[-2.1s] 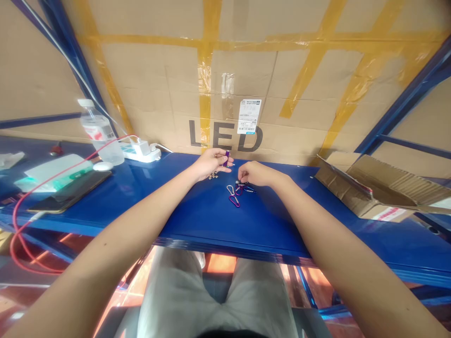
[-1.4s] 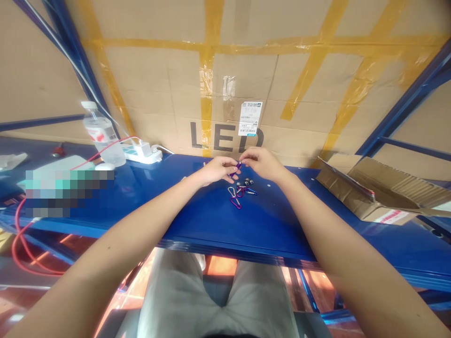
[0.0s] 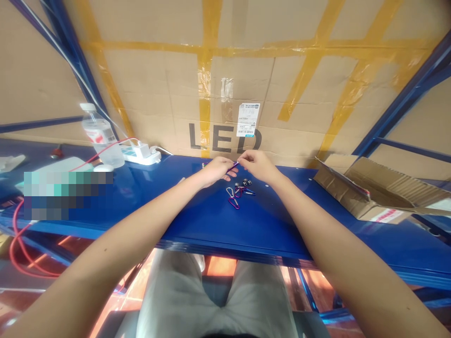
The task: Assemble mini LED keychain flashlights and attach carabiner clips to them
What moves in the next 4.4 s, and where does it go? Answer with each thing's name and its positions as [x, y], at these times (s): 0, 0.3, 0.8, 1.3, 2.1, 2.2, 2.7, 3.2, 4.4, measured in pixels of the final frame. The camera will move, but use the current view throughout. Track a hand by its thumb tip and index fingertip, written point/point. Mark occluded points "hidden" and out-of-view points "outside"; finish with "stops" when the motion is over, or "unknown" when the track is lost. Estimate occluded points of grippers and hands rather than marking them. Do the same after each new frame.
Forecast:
purple mini flashlight: [233, 167] [233, 166] [229, 162] [229, 162] [231, 162] stops
left hand: [234, 163]/[239, 169] [237, 167]/[235, 168] [234, 163]/[236, 167] [231, 163]/[236, 164] [229, 161]/[231, 164] [228, 162]/[230, 162] [230, 160]/[230, 168] [231, 159]/[233, 160] [229, 162]/[233, 161]

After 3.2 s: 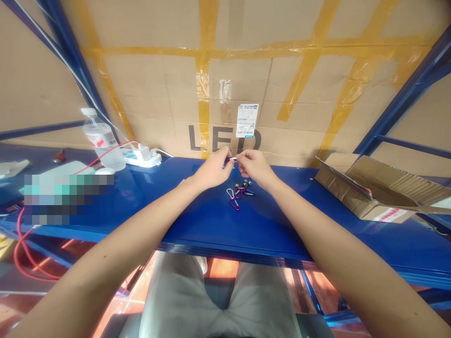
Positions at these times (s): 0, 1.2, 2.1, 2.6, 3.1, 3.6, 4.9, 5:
left hand: [231, 161]/[232, 161] [229, 164]/[233, 163] [230, 162]/[234, 161] [230, 159]/[233, 161] [230, 157]/[232, 163] [228, 160]/[233, 165] [224, 142]/[226, 146] [226, 142]/[229, 155]

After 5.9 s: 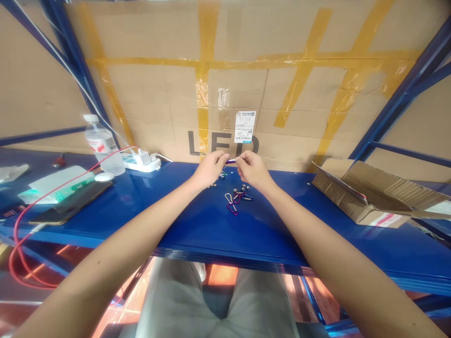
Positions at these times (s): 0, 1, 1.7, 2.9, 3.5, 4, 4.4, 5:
purple mini flashlight: [230, 161] [219, 167] [226, 165] [228, 159] [230, 166] [223, 163] [230, 169] [224, 173]
small flashlight end cap: [236, 161] [224, 167] [231, 164] hidden hidden [231, 162] hidden hidden
small reddish carabiner clip: [237, 197] [237, 196] [236, 165] [239, 163] [238, 164] [236, 167] [235, 170] hidden
left hand: [229, 154]/[222, 165] [219, 169]/[221, 168] [221, 165]/[231, 165] [226, 159]/[229, 159] [232, 168]/[233, 167] [227, 165]/[227, 163] [233, 170]/[231, 168] [203, 143]/[228, 149]
right hand: [234, 159]/[240, 164] [245, 201]/[239, 199] [237, 168]/[237, 169] [234, 164]/[240, 169] [241, 164]/[241, 171] [234, 167]/[235, 172] [232, 174]/[234, 176] [226, 177]/[221, 181]

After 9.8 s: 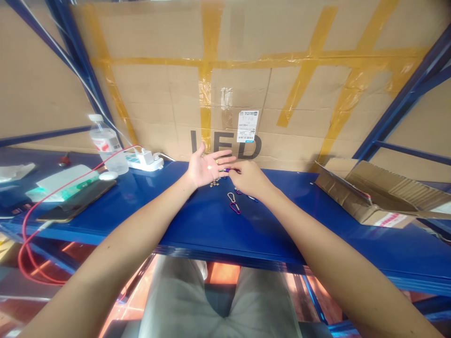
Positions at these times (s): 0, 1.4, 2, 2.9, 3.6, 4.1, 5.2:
purple mini flashlight: [227, 170] [236, 169] [218, 170] [212, 173] [213, 176] [213, 176] hidden
small reddish carabiner clip: hidden [243, 170] [231, 172] [222, 174] [224, 175] [224, 175] hidden
purple flashlight barrel: hidden hidden hidden hidden [192, 192] [196, 191] [238, 174]
left hand: [203, 141]/[232, 151] [236, 170]/[236, 169] [216, 170]/[216, 171] [209, 175]/[208, 174] [202, 176]/[197, 176] [203, 191]/[202, 189] [216, 184]/[220, 187]
right hand: [232, 172]/[229, 180] [236, 173]/[235, 172] [234, 175]/[227, 171] [223, 173]/[223, 177] [248, 170]/[246, 173] [241, 176]/[239, 179] [237, 177]/[232, 178]

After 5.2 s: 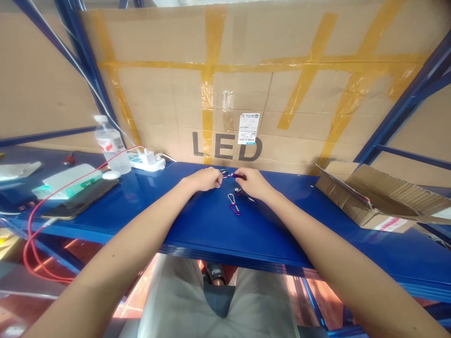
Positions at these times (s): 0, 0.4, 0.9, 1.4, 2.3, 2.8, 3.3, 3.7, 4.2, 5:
left hand: [216, 185]/[220, 188] [216, 185]/[220, 187] [225, 177]/[225, 176] [232, 174]/[231, 175] [228, 169]/[233, 170] [225, 181]/[228, 180] [224, 188]/[228, 188] [226, 188]/[228, 188] [235, 175]/[237, 177] [234, 172]/[236, 173]

